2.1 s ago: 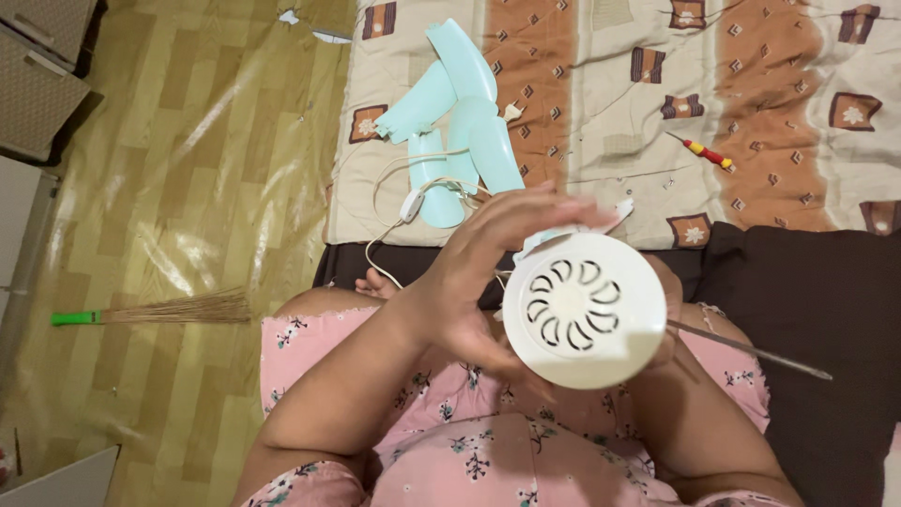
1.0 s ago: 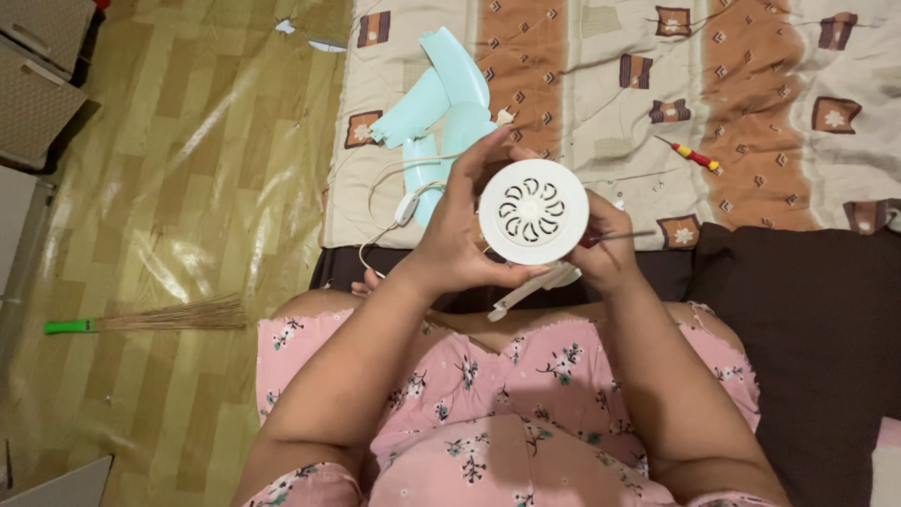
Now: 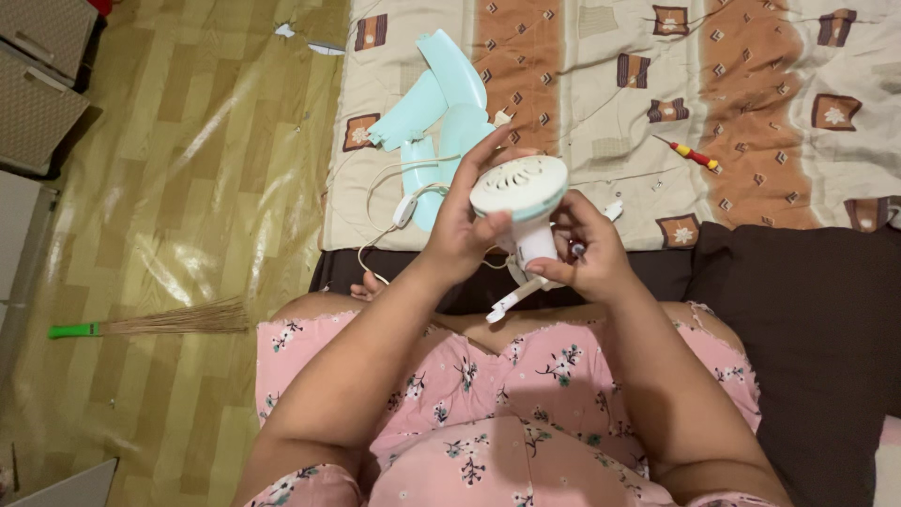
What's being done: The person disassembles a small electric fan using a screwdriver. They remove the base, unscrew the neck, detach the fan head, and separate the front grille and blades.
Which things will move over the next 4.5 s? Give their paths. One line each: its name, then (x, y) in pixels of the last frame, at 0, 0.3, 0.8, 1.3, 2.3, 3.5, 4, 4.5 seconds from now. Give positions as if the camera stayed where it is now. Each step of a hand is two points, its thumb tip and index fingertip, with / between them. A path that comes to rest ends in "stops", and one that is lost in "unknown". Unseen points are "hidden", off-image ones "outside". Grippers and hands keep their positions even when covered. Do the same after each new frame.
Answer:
white and mint fan motor head: (524, 208) (530, 191) (512, 207) (483, 195) (518, 191) (522, 199) (525, 223) (535, 212)
long screwdriver with red handle: (577, 249) (614, 232) (647, 219) (614, 185) (590, 197) (582, 190) (563, 194) (598, 190)
left hand: (510, 218)/(502, 130) (488, 168)/(504, 136) (483, 167)/(536, 179) (446, 148)/(532, 162) (491, 182)/(482, 118) (516, 231)/(499, 141) (532, 253)/(529, 162) (534, 239)/(533, 157)
right hand: (534, 264)/(540, 193) (565, 233)/(560, 187) (618, 228)/(565, 195) (607, 226)/(619, 200) (571, 221)/(558, 176) (597, 179)/(551, 199) (563, 210)/(528, 223) (548, 222)/(554, 200)

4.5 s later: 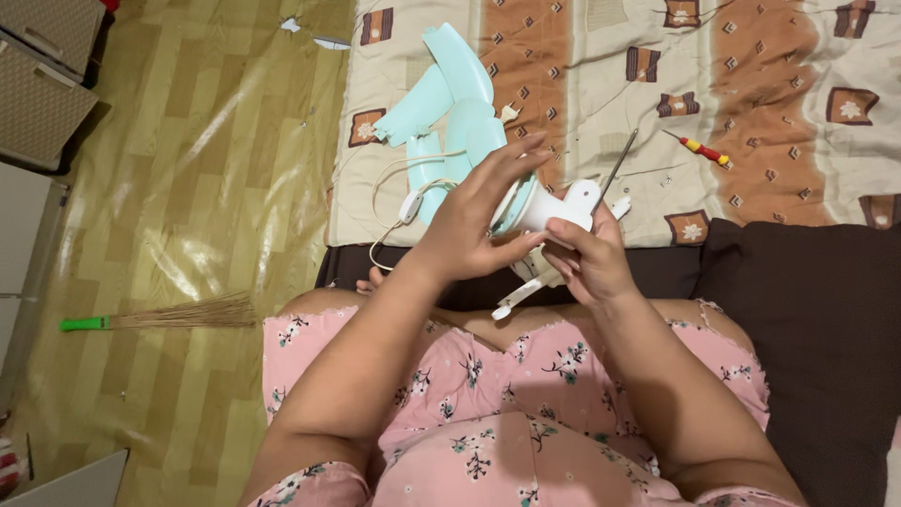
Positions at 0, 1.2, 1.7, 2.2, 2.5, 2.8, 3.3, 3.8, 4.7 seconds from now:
white and mint fan motor head: (542, 208) (509, 177) (531, 211) (529, 205) (541, 211) (569, 238) (554, 215) (528, 179) (579, 275)
long screwdriver with red handle: (607, 186) (661, 148) stops
left hand: (541, 235)/(541, 153) (500, 178)/(490, 123) (545, 227)/(547, 171) (533, 186)/(534, 167) (549, 205)/(544, 170) (576, 240)/(581, 186) (559, 190)/(559, 166) (494, 157)/(505, 120) (569, 307)/(595, 217)
right hand: (555, 219)/(560, 197) (651, 133)/(666, 114) (522, 250)/(539, 188) (550, 226)/(552, 185) (554, 247)/(570, 192) (574, 281)/(578, 238) (575, 241)/(589, 209) (573, 339)/(563, 299) (615, 252)/(543, 261)

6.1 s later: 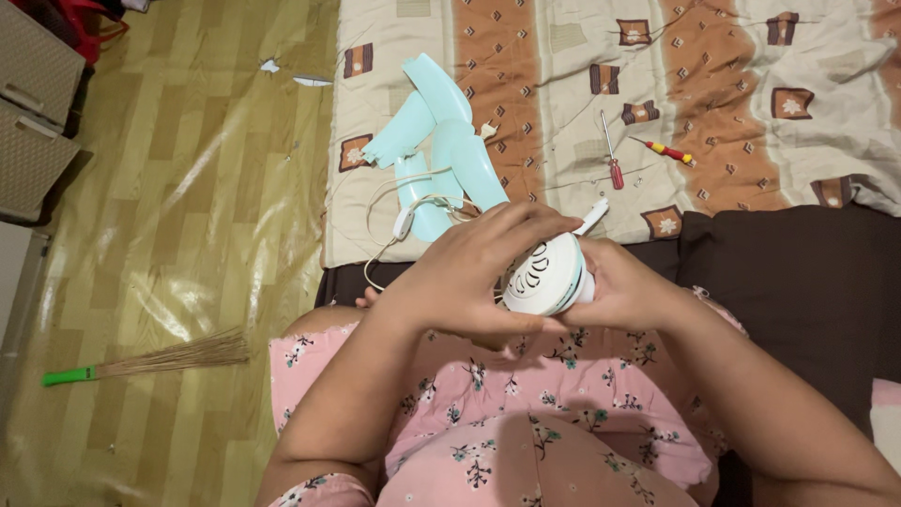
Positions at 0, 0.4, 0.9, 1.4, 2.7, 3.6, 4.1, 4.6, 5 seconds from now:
white and mint fan motor head: (552, 277) (546, 281) (546, 284) (547, 278) (547, 287) (552, 261) (555, 258) (561, 263) (566, 265)
left hand: (548, 334)/(572, 223) (552, 345)/(567, 235) (550, 355)/(575, 236) (538, 333)/(568, 235) (531, 331)/(558, 246) (559, 289)/(536, 214) (560, 300)/(540, 221) (564, 310)/(545, 226) (557, 315)/(552, 222)
right hand: (557, 320)/(535, 273) (548, 324)/(529, 280) (553, 330)/(525, 294) (561, 287)/(528, 236) (558, 302)/(526, 241) (547, 309)/(560, 215) (552, 309)/(568, 215) (563, 315)/(560, 217) (568, 316)/(560, 224)

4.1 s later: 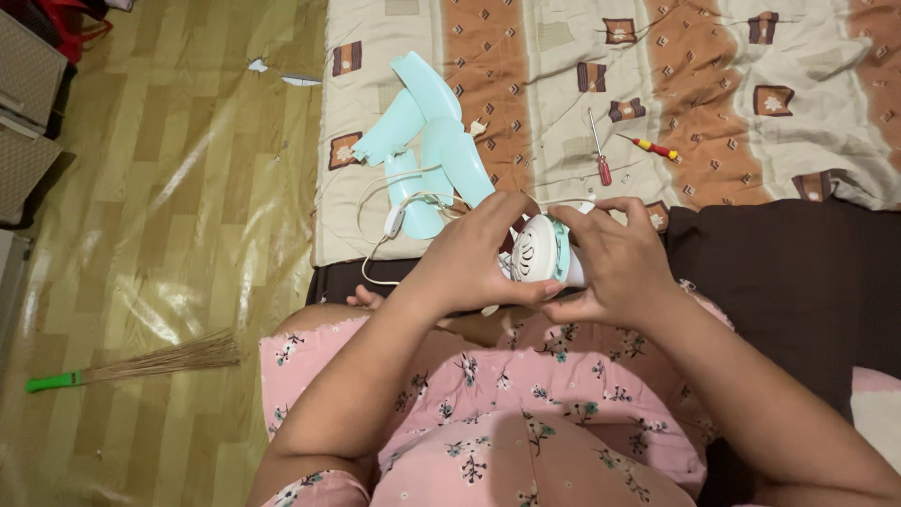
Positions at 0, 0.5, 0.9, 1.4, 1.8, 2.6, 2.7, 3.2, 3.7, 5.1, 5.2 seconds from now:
white and mint fan motor head: (546, 253) (553, 258) (557, 260) (560, 257) (556, 250) (565, 269) (559, 270) (542, 244) (549, 262) (535, 256) (536, 257)
left hand: (552, 295)/(531, 217) (555, 304)/(536, 221) (548, 309)/(543, 217) (556, 307)/(544, 219) (560, 288)/(536, 212) (568, 300)/(560, 176) (562, 295)/(563, 186) (521, 265)/(520, 202) (522, 306)/(518, 244) (525, 299)/(501, 254) (525, 300)/(500, 255)
right hand: (544, 304)/(558, 210) (555, 310)/(551, 213) (560, 311)/(551, 220) (567, 308)/(556, 215) (559, 303)/(562, 201) (545, 267)/(567, 189) (538, 285)/(570, 186) (528, 297)/(574, 187) (560, 314)/(556, 212) (559, 296)/(540, 210) (577, 312)/(551, 207)

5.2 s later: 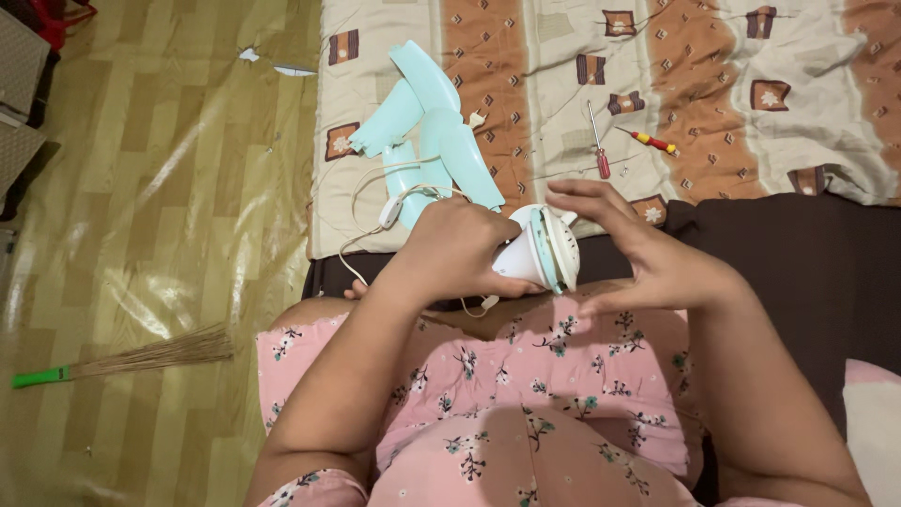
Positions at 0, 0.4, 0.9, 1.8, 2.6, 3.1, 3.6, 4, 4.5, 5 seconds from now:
white and mint fan motor head: (538, 251) (537, 245) (538, 244) (543, 235) (544, 231) (543, 235) (547, 235) (546, 240) (530, 212) (534, 198)
left hand: (526, 294)/(501, 248) (524, 284)/(498, 241) (523, 281)/(502, 234) (528, 273)/(514, 219) (530, 270)/(515, 217) (527, 272)/(515, 220) (527, 274)/(516, 220) (534, 277)/(518, 222) (523, 201)/(539, 231) (500, 174)/(563, 229)
right hand: (580, 305)/(555, 199) (568, 292)/(548, 198) (557, 256)/(551, 188) (580, 276)/(555, 184) (564, 249)/(563, 158) (559, 274)/(548, 188) (548, 261)/(546, 182) (558, 283)/(543, 183) (647, 176)/(591, 224) (596, 155)/(550, 160)

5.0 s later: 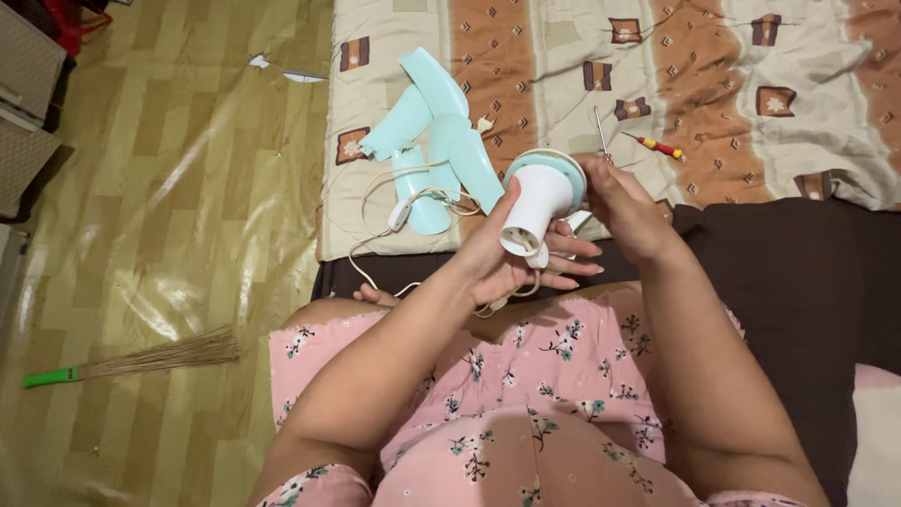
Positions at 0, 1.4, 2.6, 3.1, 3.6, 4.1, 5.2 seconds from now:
white and mint fan motor head: (539, 200) (541, 224) (548, 259) (544, 254) (551, 247) (549, 247) (539, 240)
left hand: (505, 177)/(567, 230) (544, 270)/(521, 234) (544, 251)/(538, 234) (556, 278)/(529, 217) (575, 297)/(543, 196) (574, 296)/(540, 196) (563, 285)/(538, 184)
right hand: (600, 158)/(554, 163) (532, 242)/(521, 172) (570, 280)/(530, 215) (573, 266)/(538, 209) (586, 244)/(560, 202) (580, 240)/(561, 202) (570, 241)/(561, 186)

